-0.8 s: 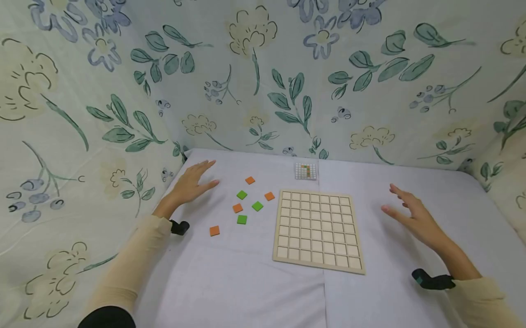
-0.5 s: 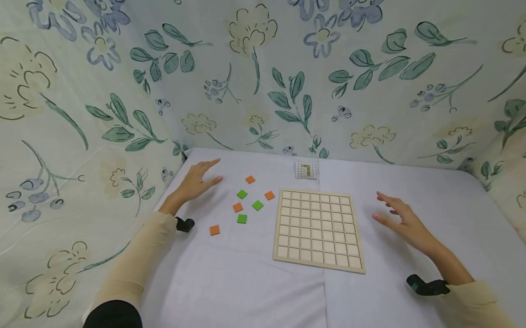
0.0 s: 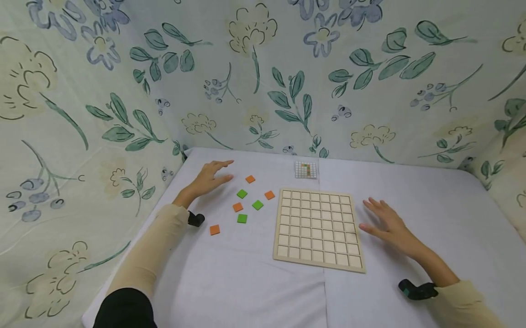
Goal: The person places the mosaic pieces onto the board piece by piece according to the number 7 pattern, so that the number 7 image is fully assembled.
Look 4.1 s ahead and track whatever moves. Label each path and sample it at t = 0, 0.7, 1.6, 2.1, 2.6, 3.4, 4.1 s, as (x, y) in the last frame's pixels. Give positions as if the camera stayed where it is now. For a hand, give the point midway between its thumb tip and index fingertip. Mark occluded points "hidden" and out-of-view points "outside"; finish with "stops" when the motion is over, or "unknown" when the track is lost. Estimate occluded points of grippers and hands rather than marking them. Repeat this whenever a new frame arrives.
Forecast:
orange square tile: (250, 179) (250, 179) (250, 179) (250, 180) (252, 177) (281, 183) (300, 197)
left hand: (236, 169) (249, 172) (253, 178) (252, 179) (254, 177) (285, 184) (304, 197)
right hand: (368, 214) (361, 221) stops

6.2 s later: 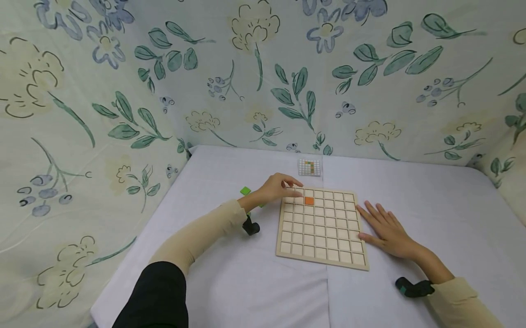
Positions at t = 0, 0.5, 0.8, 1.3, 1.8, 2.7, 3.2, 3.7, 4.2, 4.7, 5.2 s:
green square tile: (245, 190) (245, 190) (245, 190) (245, 190) (245, 190) (245, 191) (250, 184) (270, 181) (288, 184) (306, 191) (315, 196)
left hand: (306, 191) (279, 180) (263, 181) (248, 186) (247, 189) (247, 191) (252, 185) (272, 182) (291, 186) (310, 192) (320, 197)

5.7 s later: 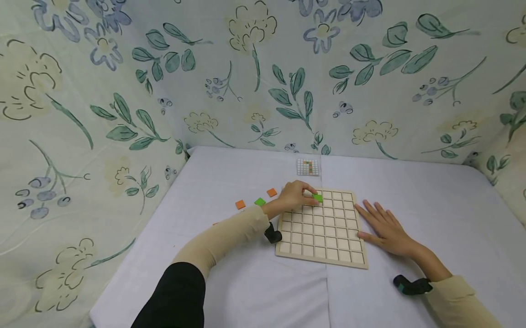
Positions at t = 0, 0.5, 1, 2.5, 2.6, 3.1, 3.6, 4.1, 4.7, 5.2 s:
left hand: (323, 199) (322, 201) (322, 202) (303, 182) (298, 180) (277, 185) (274, 191) (275, 193) (274, 192) (275, 187)

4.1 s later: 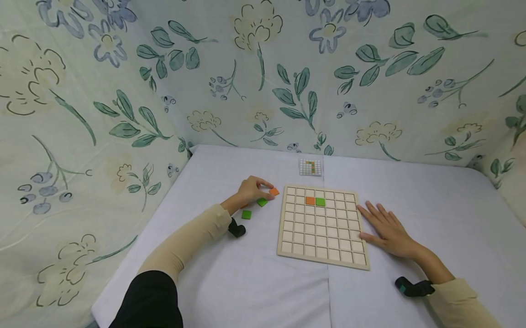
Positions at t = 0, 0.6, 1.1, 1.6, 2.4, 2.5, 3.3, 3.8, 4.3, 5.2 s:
orange square tile: (274, 192) (274, 191) (274, 186) (289, 184) (317, 191) (321, 193) (330, 201) stops
left hand: (278, 193) (277, 192) (277, 187) (293, 185) (322, 191) (325, 194) (334, 203) stops

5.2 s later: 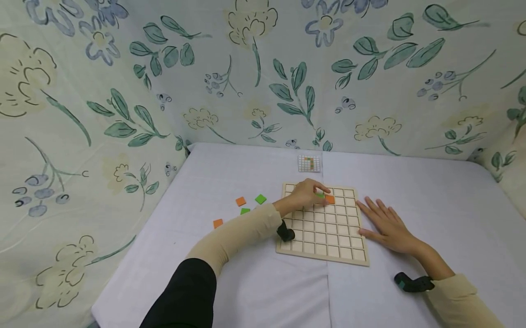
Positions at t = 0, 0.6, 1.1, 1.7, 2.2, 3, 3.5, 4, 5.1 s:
green square tile: (261, 199) (261, 199) (261, 199) (261, 199) (261, 199) (261, 199) (263, 194) (274, 190) (318, 197)
left hand: (334, 198) (311, 181) (285, 182) (267, 195) (263, 199) (263, 199) (265, 194) (276, 191) (322, 200)

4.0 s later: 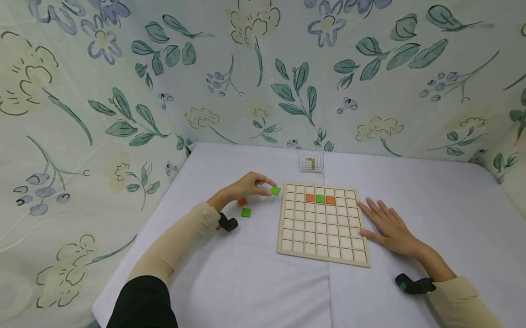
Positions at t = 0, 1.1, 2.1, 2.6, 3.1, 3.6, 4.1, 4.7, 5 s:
green square tile: (275, 190) (319, 198) (332, 208) stops
left hand: (277, 191) (324, 200) (336, 209) (336, 209) (336, 209) (333, 203) (320, 192) (290, 183) (275, 184)

